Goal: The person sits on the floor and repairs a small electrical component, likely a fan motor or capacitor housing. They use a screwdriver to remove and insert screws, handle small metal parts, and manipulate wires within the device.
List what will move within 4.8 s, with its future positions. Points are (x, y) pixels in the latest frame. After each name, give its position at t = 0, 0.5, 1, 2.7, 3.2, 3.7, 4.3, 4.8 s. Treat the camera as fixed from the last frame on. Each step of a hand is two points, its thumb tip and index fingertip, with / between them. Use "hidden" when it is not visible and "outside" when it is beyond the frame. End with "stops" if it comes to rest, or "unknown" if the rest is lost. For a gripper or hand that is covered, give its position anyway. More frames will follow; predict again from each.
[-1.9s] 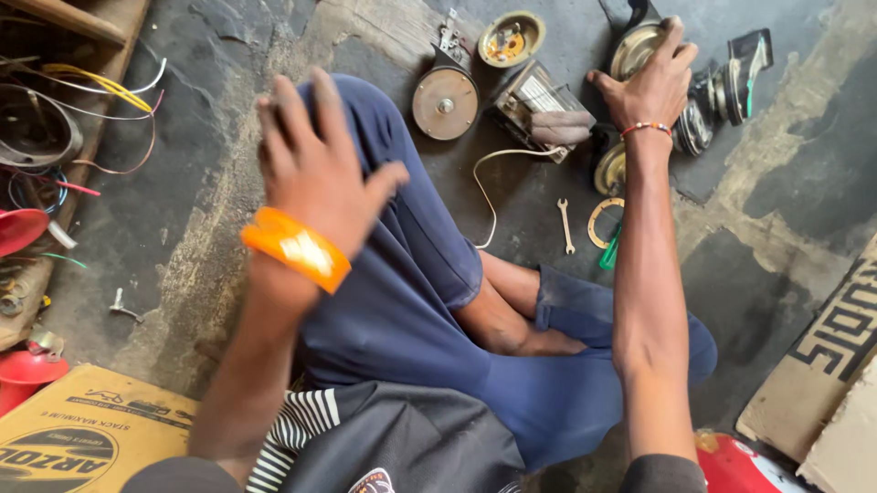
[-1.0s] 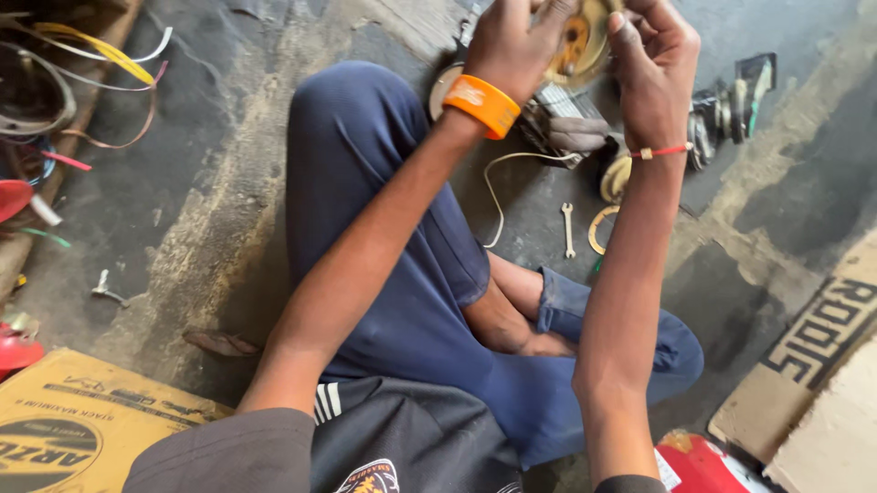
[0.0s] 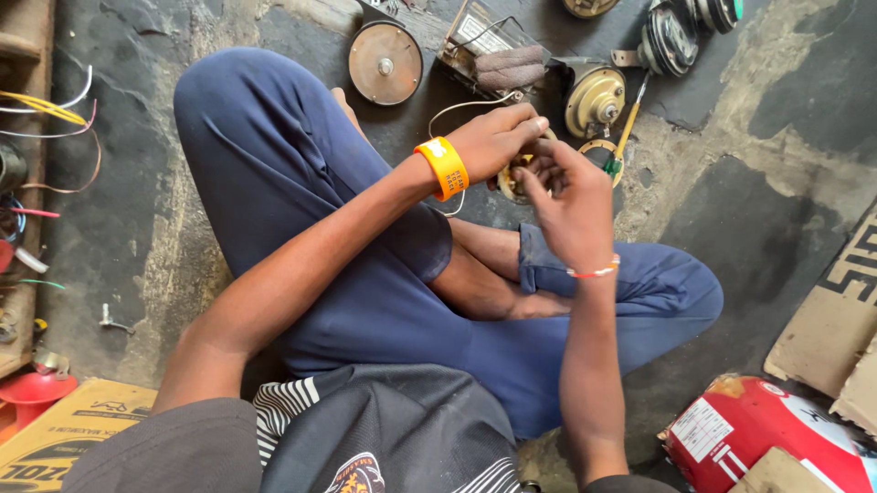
open brass horn housing: (526, 175) (537, 167) (534, 175) hidden hidden hidden (533, 108) (556, 109)
small dark contact strip: hidden (570, 149) (584, 149) (489, 199) stops
left hand: (542, 119)/(534, 140) (551, 126)/(545, 144) (551, 138)/(546, 158) unknown
right hand: (524, 170)/(533, 154) (578, 152)/(589, 136) (585, 154)/(595, 138) (499, 48)/(499, 38) unknown

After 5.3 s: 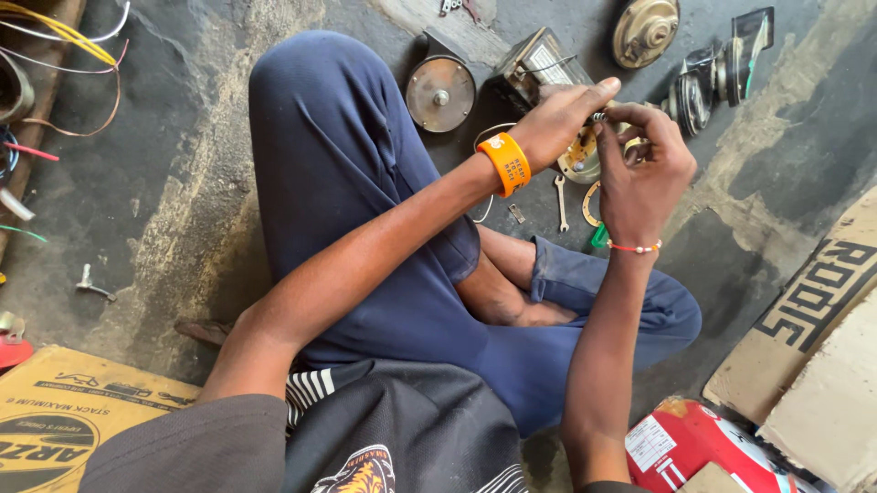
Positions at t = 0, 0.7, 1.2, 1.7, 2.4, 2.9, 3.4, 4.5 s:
open brass horn housing: (586, 148) (586, 149) (586, 151) (585, 128) (580, 88) (577, 102) (575, 134) (577, 156)
small dark contact strip: (515, 214) (515, 214) (515, 214) (515, 214) (517, 215) (541, 207) (611, 196) (614, 194)
small metal nut: (598, 118) (599, 122) hidden hidden (575, 63) (576, 77) hidden hidden
left hand: (611, 86)/(610, 111) (613, 93)/(602, 122) (603, 98)/(603, 115) (592, 100)/(594, 99) (577, 38)/(584, 58) (580, 50)/(588, 72) (587, 100)/(596, 107) (600, 115)/(590, 136)
right hand: (602, 126)/(616, 114) (603, 133)/(612, 122) (603, 134)/(606, 118) (639, 170)/(644, 163) (511, 213)/(516, 208) (548, 198)/(552, 187) (618, 207)/(622, 196) (621, 198)/(634, 185)

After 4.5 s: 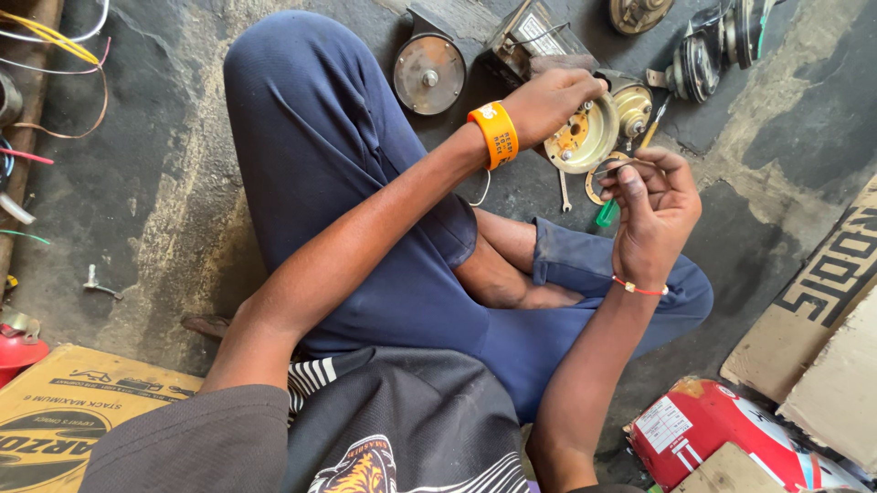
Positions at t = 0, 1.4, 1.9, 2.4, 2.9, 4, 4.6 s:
open brass horn housing: (580, 130) (580, 147) (585, 149) (585, 147) (591, 143) (600, 131) (586, 84)
small dark contact strip: (614, 164) (592, 152) (590, 143) (580, 138) (601, 126) hidden hidden
left hand: (601, 84)/(593, 108) (609, 97)/(611, 121) (608, 102)/(611, 122) (606, 106)/(610, 124) (601, 124)/(613, 119) (598, 128)/(629, 104) (603, 50)/(607, 54)
right hand: (626, 170)/(639, 156) (601, 156)/(620, 136) (605, 143)/(608, 129) (596, 133)/(602, 123) (614, 130)/(620, 126) (673, 133)/(686, 119) (653, 269)/(692, 258)

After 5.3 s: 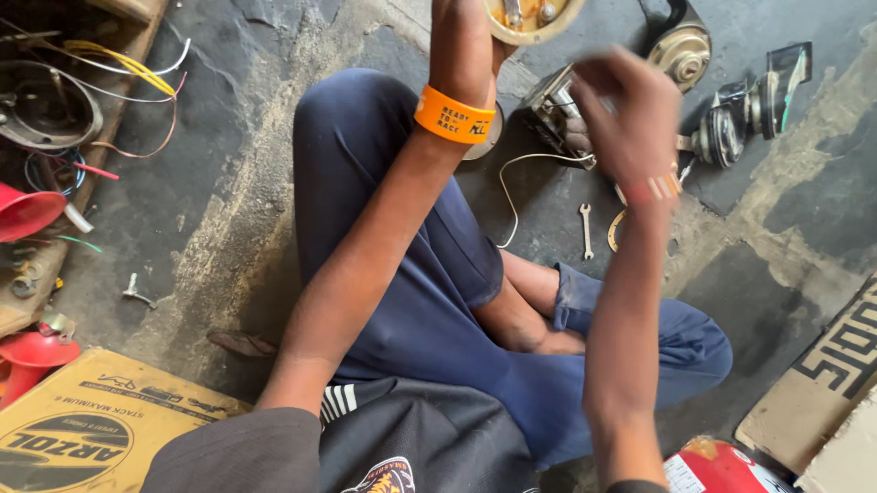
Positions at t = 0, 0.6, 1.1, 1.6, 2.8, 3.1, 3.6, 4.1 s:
open brass horn housing: (532, 4) (553, 14) (586, 40) (611, 108) (620, 160) stops
left hand: outside outside outside (596, 43)/(627, 47) (628, 141)/(644, 132) (619, 153)/(646, 136) (619, 159)/(644, 138) (615, 161)/(638, 134)
right hand: (574, 82)/(581, 62) (490, 19)/outside (662, 34)/(667, 36) (659, 175)/(659, 167) (622, 162)/(631, 143) (625, 161)/(631, 147) (657, 157)/(662, 150) (668, 178)/(671, 171)

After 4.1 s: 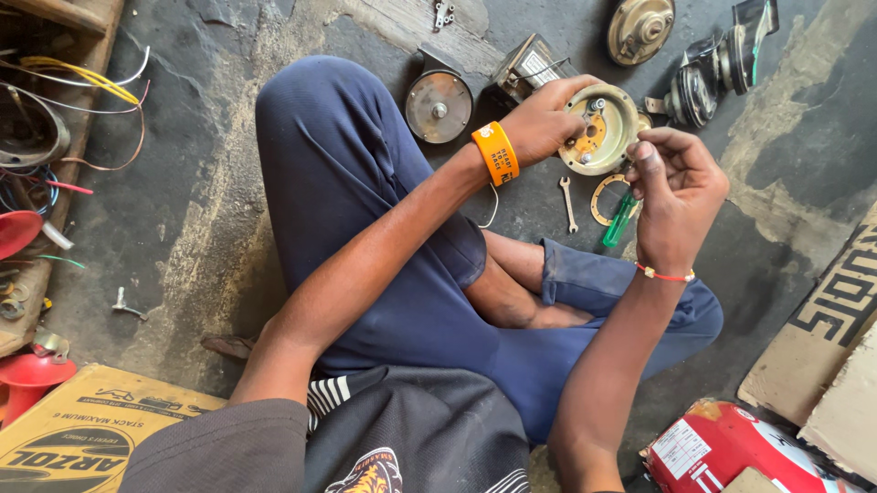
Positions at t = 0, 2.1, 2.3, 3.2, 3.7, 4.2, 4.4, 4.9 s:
open brass horn housing: (598, 130) outside outside (588, 127) (587, 138) stops
flat silver metal bracket: (438, 15) hidden hidden (610, 135) (599, 130) stops
left hand: (591, 132)/(612, 103) outside outside (590, 68)/(602, 97) (596, 78)/(601, 113) stops
right hand: (643, 142)/(645, 135) outside (503, 26)/outside (628, 126)/(643, 103) (613, 122)/(622, 108) (611, 125)/(619, 108) (610, 125)/(618, 108) (615, 123)/(623, 103)

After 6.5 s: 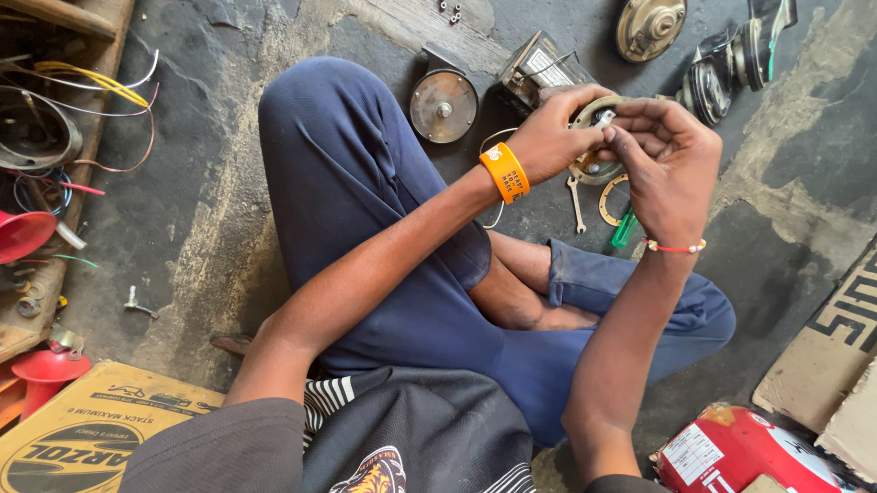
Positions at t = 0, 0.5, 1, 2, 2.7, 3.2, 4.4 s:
open brass horn housing: (602, 140) (602, 143) (601, 145) (609, 152) (614, 160) (609, 170) (607, 183)
flat silver metal bracket: (602, 127) (602, 129) (604, 130) (616, 137) (618, 142) (611, 153) hidden
left hand: (608, 133)/(617, 115) (605, 136)/(621, 116) (600, 136)/(623, 115) (616, 141)/(649, 119) (618, 149)/(645, 118) (621, 160)/(646, 136) (610, 172)/(646, 132)
right hand: (610, 128)/(618, 110) (610, 130)/(616, 114) (611, 133)/(616, 118) (623, 146)/(636, 127) (637, 141)/(654, 121) (621, 151)/(638, 134) (619, 158)/(628, 141)

